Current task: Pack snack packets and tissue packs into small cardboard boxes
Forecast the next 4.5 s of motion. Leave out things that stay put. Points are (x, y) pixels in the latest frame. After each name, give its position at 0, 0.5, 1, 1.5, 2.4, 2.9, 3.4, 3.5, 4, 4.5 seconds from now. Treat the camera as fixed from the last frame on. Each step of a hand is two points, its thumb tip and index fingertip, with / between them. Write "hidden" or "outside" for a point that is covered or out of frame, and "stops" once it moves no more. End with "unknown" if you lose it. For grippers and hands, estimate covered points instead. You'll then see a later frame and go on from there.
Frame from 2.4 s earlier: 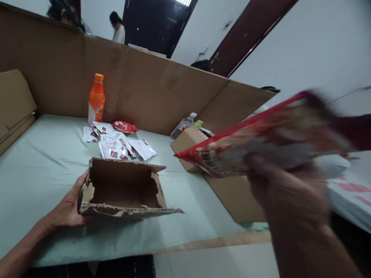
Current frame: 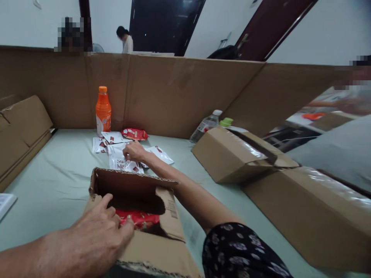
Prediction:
small cardboard box with taped flap: (136, 220) (135, 213) (137, 212) (135, 209) (131, 225) (138, 209) stops
white Super Meal sachet: (124, 159) (160, 112) (124, 193) (126, 204) (142, 211) (142, 211) (142, 211) (142, 211) hidden hidden
white Super Meal sachet: (161, 156) (161, 156) (161, 156) (161, 156) (152, 155) (177, 168) (202, 149) (154, 196) (117, 197) (128, 203)
left hand: (115, 242)/(131, 232) (104, 240)/(132, 221) (109, 240)/(130, 223) (103, 250)/(120, 233) (98, 255)/(134, 224) (105, 244)/(130, 228) (107, 245)/(127, 234) (108, 246)/(126, 234) (109, 249)/(125, 236) (94, 235)/(119, 223)
right hand: (127, 159)/(125, 158) (170, 114)/(170, 105) (154, 192)/(142, 197) (136, 206)/(130, 207) (162, 163)/(155, 154) (177, 156)/(179, 168) (222, 164)/(203, 160) (174, 193)/(159, 190) (120, 204)/(120, 203) (178, 204)/(163, 202)

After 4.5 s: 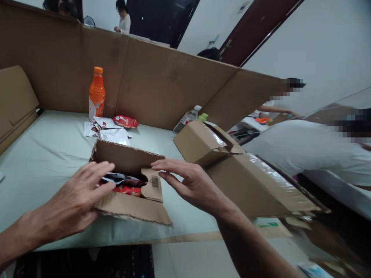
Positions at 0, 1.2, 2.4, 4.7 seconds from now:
small cardboard box with taped flap: (129, 183) (129, 178) (201, 228) (237, 182)
white sachet with brown squares: hidden hidden (156, 163) (128, 148)
left hand: (92, 200)/(115, 188) (99, 176)/(99, 149) unknown
right hand: (164, 171)/(152, 171) (162, 158)/(154, 159) (217, 274)/(214, 232) (135, 160)/(130, 154)

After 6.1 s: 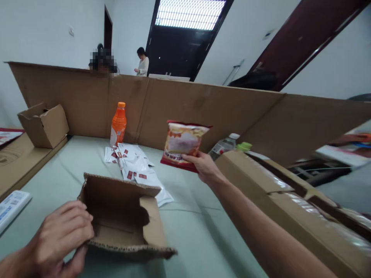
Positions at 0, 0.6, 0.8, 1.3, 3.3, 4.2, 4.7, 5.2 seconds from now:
small cardboard box with notched flaps: hidden (123, 242) (120, 238) (124, 242) (126, 225) (128, 225) (127, 224) (125, 226)
red snack packet with food picture: (184, 144) (106, 202) (117, 189) (117, 199) (126, 231) stops
white sachet with brown squares: (158, 193) hidden hidden hidden (121, 210) (122, 214) stops
white sachet with brown label: (135, 164) (135, 164) (135, 164) (135, 164) (135, 164) (135, 164) (171, 158) (109, 206)
right hand: (177, 152)/(177, 151) (138, 214)/(134, 211) (140, 213)/(137, 206) (152, 214)/(150, 216) (141, 234)/(119, 200) (139, 167)/(131, 151) (170, 160)/(170, 162) (121, 204)/(120, 207)

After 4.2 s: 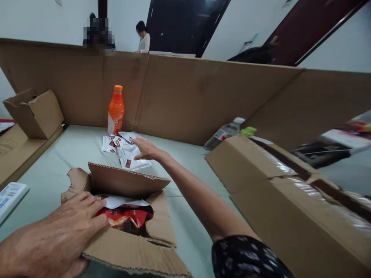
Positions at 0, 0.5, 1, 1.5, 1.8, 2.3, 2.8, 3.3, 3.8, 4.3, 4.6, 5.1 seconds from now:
small cardboard box with notched flaps: (125, 216) (123, 215) (120, 217) (114, 220) (123, 211) (123, 208) (192, 201) (223, 155) (216, 160) stops
white sachet with brown label: (133, 158) (169, 146) (105, 198) (112, 220) (112, 220) hidden hidden hidden hidden hidden hidden hidden
small cardboard box with torn flaps: (35, 114) (35, 114) (35, 114) (35, 114) (35, 114) (35, 114) (35, 114) (35, 114) (35, 114) (39, 117) (46, 120) (114, 196)
left hand: (82, 255)/(109, 226) (89, 250)/(105, 235) (89, 248)/(100, 238) (72, 227)/(66, 190) (84, 214)/(89, 190) (87, 201)/(99, 191) (131, 212)/(139, 190) (136, 207)/(139, 199) (119, 199)/(119, 181) (38, 109)/(34, 106) (38, 122)/(32, 118) (75, 228)/(75, 198)
right hand: (136, 157)/(129, 141) (169, 149)/(168, 150) (118, 195)/(117, 198) (138, 174)/(132, 160) (139, 171)/(136, 174) (143, 247)/(131, 195) (214, 220)/(207, 192) (225, 157)/(237, 151) (150, 180)/(151, 174) (151, 181)/(152, 175) (150, 180)/(150, 173) (149, 180)/(149, 172)

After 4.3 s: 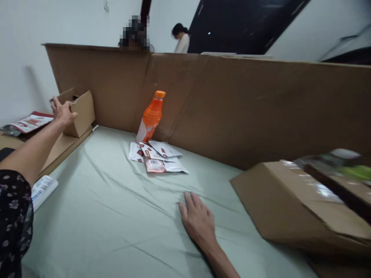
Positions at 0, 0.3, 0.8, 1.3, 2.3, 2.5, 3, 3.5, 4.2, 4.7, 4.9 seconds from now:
small cardboard box with torn flaps: (77, 113) (85, 119) (139, 213) (157, 229) hidden hidden (176, 250) (174, 257) (169, 271) hidden hidden
pink and white packet: (155, 165) (155, 165) (155, 165) (155, 165) (213, 213) (223, 221) (243, 220) (238, 251) outside outside outside
left hand: (77, 105)/(73, 102) (76, 119)/(71, 114) (105, 251)/(109, 216) (108, 237)/(116, 175) unknown
right hand: (183, 203)/(184, 195) (183, 201)/(183, 192) (182, 201)/(182, 191) (184, 204)/(182, 191) (250, 252)/(222, 227) (258, 270)/(236, 232) (236, 229)/(227, 217) (236, 251)/(225, 240) outside outside outside

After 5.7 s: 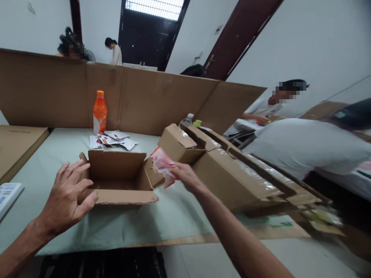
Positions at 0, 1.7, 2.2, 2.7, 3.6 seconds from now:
small cardboard box with torn flaps: (119, 179) hidden (123, 181) (127, 183) (126, 183)
pink and white packet: (164, 166) (123, 189) stops
white sachet with brown print: (117, 135) (120, 126) (121, 163) (122, 181) (122, 181)
white sachet with brown print: (129, 144) (129, 144) (129, 144) (129, 144) (167, 129)
right hand: (164, 167)/(159, 168) (125, 126)/(123, 128) (132, 166)/(131, 171) (125, 135)/(119, 138) (163, 145)/(151, 143)

